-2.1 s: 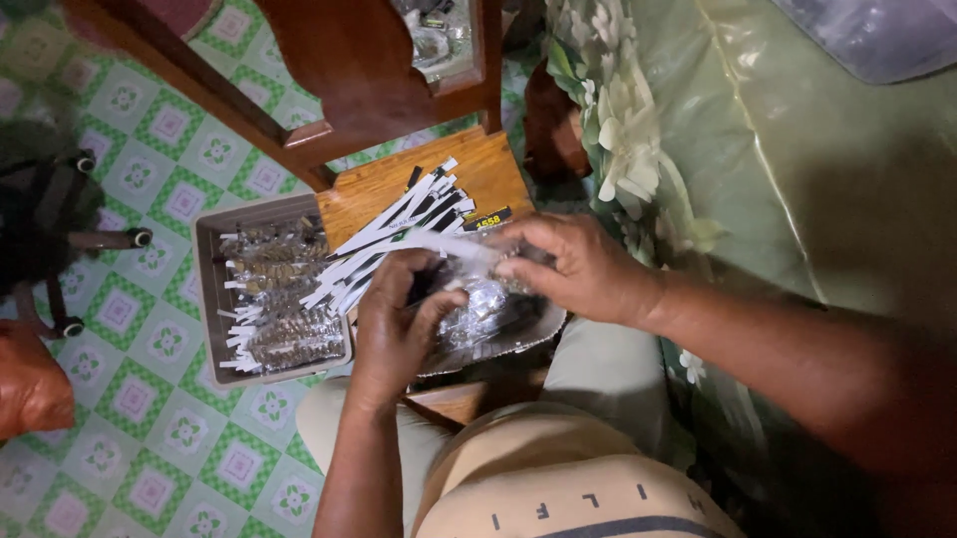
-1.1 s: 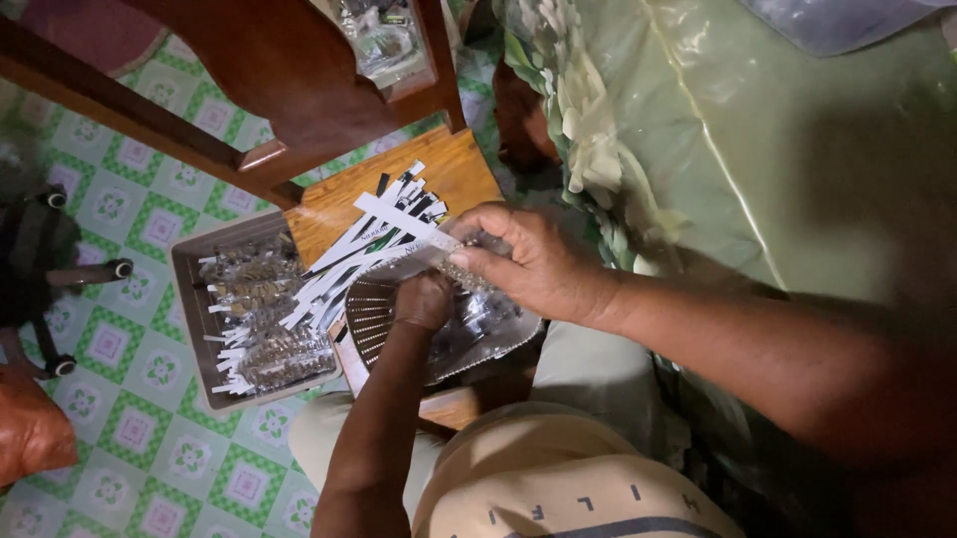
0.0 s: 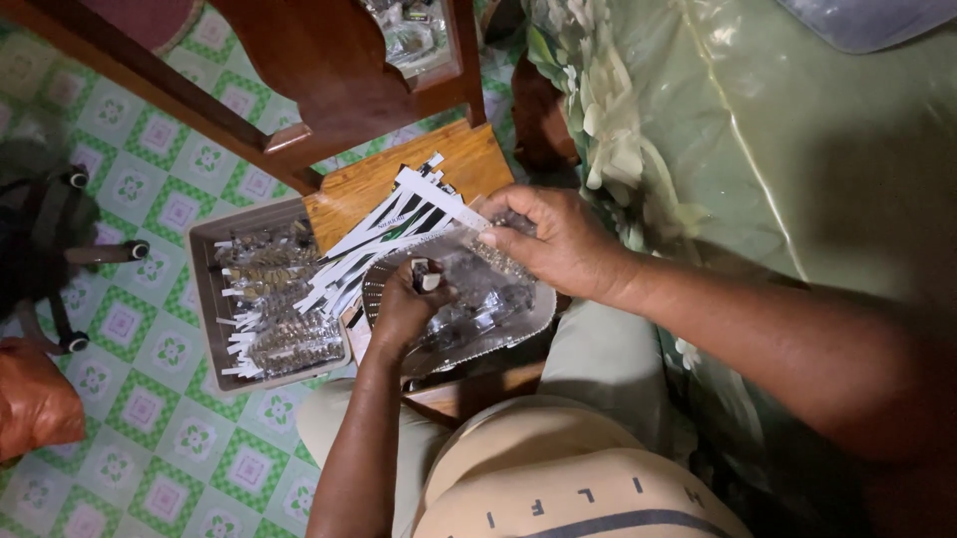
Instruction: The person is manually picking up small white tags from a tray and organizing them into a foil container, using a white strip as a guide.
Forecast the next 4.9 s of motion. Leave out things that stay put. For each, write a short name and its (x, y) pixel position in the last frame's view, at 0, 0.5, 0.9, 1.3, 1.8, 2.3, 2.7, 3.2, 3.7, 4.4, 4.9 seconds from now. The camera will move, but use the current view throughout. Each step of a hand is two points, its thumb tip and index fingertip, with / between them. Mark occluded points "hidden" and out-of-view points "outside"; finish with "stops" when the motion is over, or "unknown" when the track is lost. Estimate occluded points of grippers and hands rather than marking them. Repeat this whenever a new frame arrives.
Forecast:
white strip with small packets attached: (486, 233) (489, 219) (468, 235) (473, 247) (484, 239) (485, 238) (483, 245) (482, 240) (475, 259) (467, 258) (461, 258)
small white and metal stapler: (425, 276) (409, 277) (430, 286) (427, 286) (437, 315) (384, 304) (417, 299) (365, 300) (373, 279) (390, 277) (390, 281)
small clear plastic packet: hidden (456, 292) (464, 282) (463, 279) hidden hidden hidden (426, 285) (445, 277) (467, 273) (467, 273)
left hand: (463, 293)/(446, 270) (445, 283)/(435, 275) (466, 290)/(462, 277) (466, 291)/(466, 289) (476, 304)/(453, 281) (427, 279)/(397, 265) (451, 287)/(425, 262) (427, 298)/(392, 269) (434, 272)/(397, 245) (443, 251)/(406, 236) (436, 248)/(396, 242)
right hand: (486, 233)/(480, 210) (504, 235)/(477, 235) (485, 272)/(455, 251) (474, 278)/(479, 275) (487, 268)/(501, 267) (489, 268)/(499, 268) (492, 274)/(496, 273) (494, 266)/(481, 265) (499, 278)/(461, 217) (490, 275)/(459, 238) (473, 281)/(457, 243)

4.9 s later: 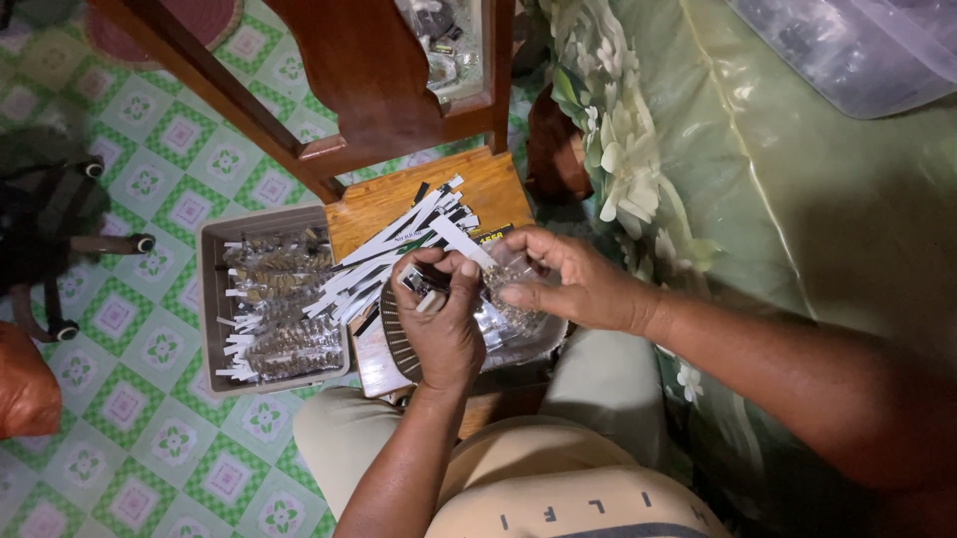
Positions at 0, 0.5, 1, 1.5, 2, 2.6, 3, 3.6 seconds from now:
white strip with small packets attached: (495, 269) (504, 269) (509, 268) (510, 266) (504, 281) (495, 298) (493, 299) (497, 306)
small white and metal stapler: (425, 285) (436, 294) (441, 293) (423, 275) (440, 296) (460, 291) (465, 295) (476, 303)
left hand: (472, 259)/(434, 250) (479, 262)/(443, 259) (483, 267)/(450, 261) (440, 285)/(440, 268) (476, 316)/(441, 286) (483, 315)/(458, 287) (485, 314)/(462, 288) (499, 324)/(479, 302)
right hand: (506, 292)/(492, 255) (506, 274)/(505, 261) (511, 270)/(514, 260) (514, 267)/(516, 256) (515, 278)/(515, 275) (506, 296)/(506, 293) (505, 297)/(504, 289) (502, 319)/(489, 287)

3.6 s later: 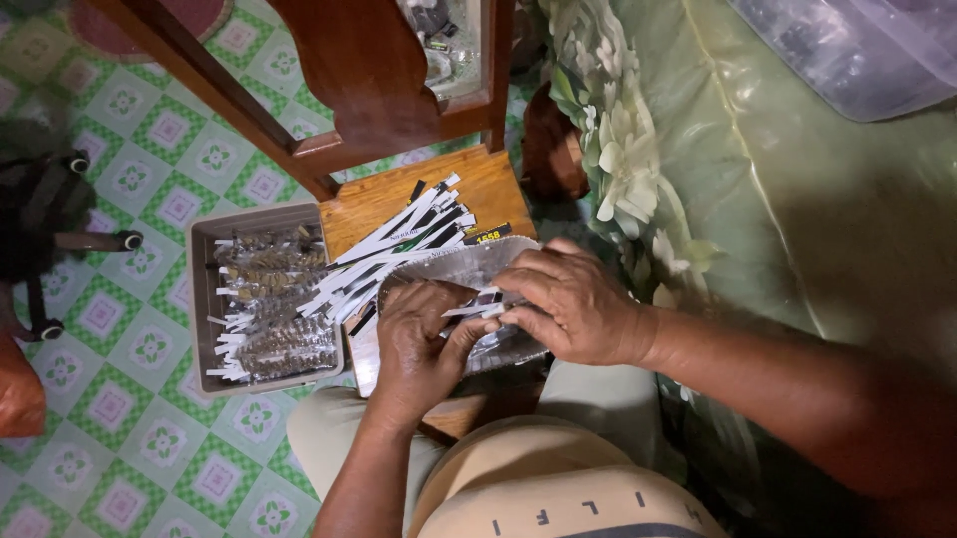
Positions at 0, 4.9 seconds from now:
white strip with small packets attached: (496, 305) (261, 303)
small white and metal stapler: (476, 302) (328, 367)
left hand: (499, 322)/(478, 300) (347, 354)/(348, 358)

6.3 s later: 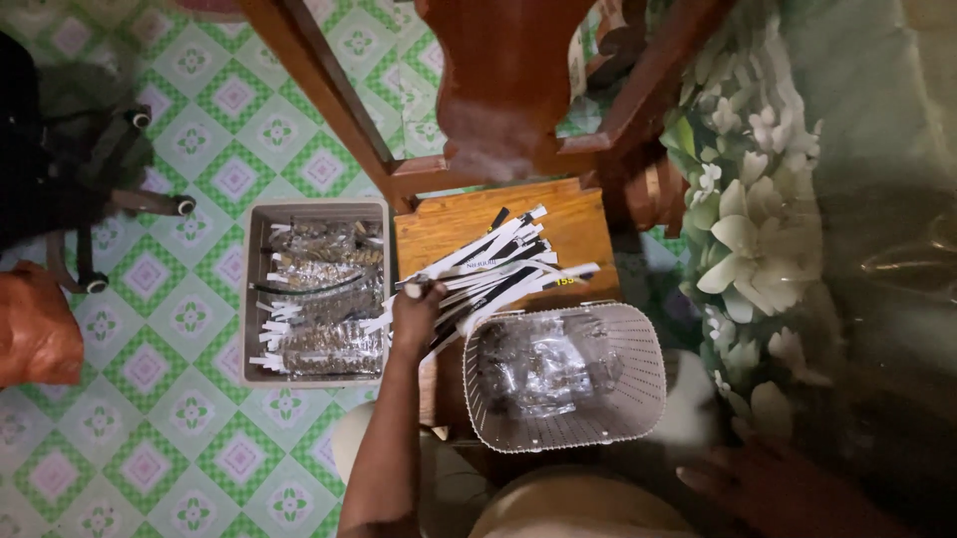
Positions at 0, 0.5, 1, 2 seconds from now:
small white and metal stapler: (416, 288) (368, 329) (564, 479) (403, 509)
long white paper strip: (508, 271) (463, 284) (734, 503) (596, 438)
left hand: (442, 287)/(440, 286) (405, 316)/(401, 321) (626, 490)/(610, 479) (451, 494)/(434, 484)
right hand: (726, 504)/(686, 474) (685, 505)/(665, 452) (716, 482)/(694, 451) (738, 407)/(714, 354)

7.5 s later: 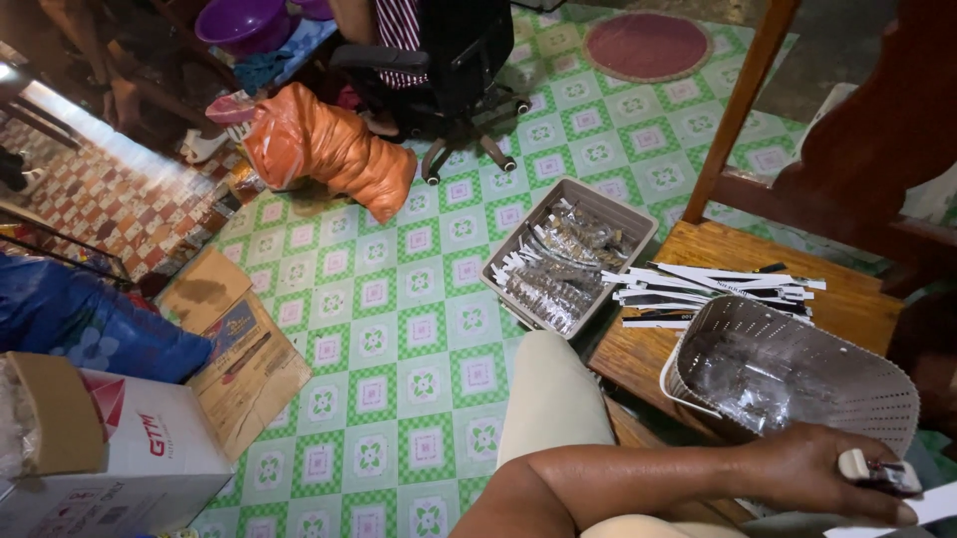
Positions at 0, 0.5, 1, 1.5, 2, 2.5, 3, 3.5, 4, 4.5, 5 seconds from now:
small white and metal stapler: (878, 472) (869, 476) (804, 469) (813, 466) (827, 468) (729, 364) (638, 320) (621, 363) (629, 358) hidden hidden
long white paper strip: (930, 511) (923, 511) outside outside outside outside outside outside outside outside outside
left hand: (901, 515)/(902, 492) (888, 514)/(894, 492) (842, 515)/(839, 491) (860, 505)/(848, 494) (883, 506)/(869, 496) (778, 397)/(767, 384) (665, 332)/(658, 331) (626, 383)/(618, 371) (620, 354)/(621, 359) (644, 307)/(636, 296) (745, 382)/(739, 382)

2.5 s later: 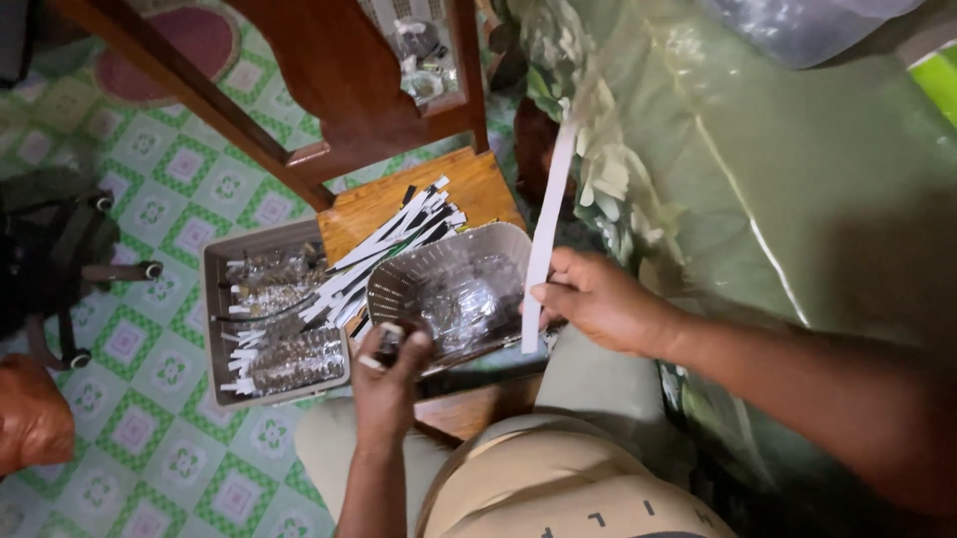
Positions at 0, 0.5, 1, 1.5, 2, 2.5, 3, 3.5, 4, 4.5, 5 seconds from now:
small white and metal stapler: (383, 347) (322, 355) (382, 359) (382, 351) hidden hidden hidden hidden hidden hidden hidden
long white paper strip: (547, 232) (545, 187) (518, 145) (537, 164) (497, 154) (491, 153) (480, 149) (480, 148) (481, 146) (439, 154) (420, 164)
small clear plastic packet: hidden hidden hidden hidden hidden hidden hidden hidden (469, 297) (504, 304) (511, 307)
left hand: (430, 335)/(421, 331) (351, 342)/(346, 345) (399, 370)/(387, 365) (374, 356)/(378, 357) (332, 325)/(319, 322) (452, 296)/(451, 298) (456, 297)/(451, 305) (457, 286)/(458, 280) (461, 297)/(460, 292) (501, 299)/(497, 292) (505, 295)/(498, 293)
right hand: (532, 293)/(522, 283) (538, 288)/(524, 260) (528, 256)/(510, 225) (538, 252)/(521, 224) (512, 253)/(498, 224) (510, 252)/(507, 240) (515, 248)/(498, 223) (514, 241)/(501, 224) (509, 251)/(509, 248) (502, 262)/(491, 260) (496, 268)/(483, 263)

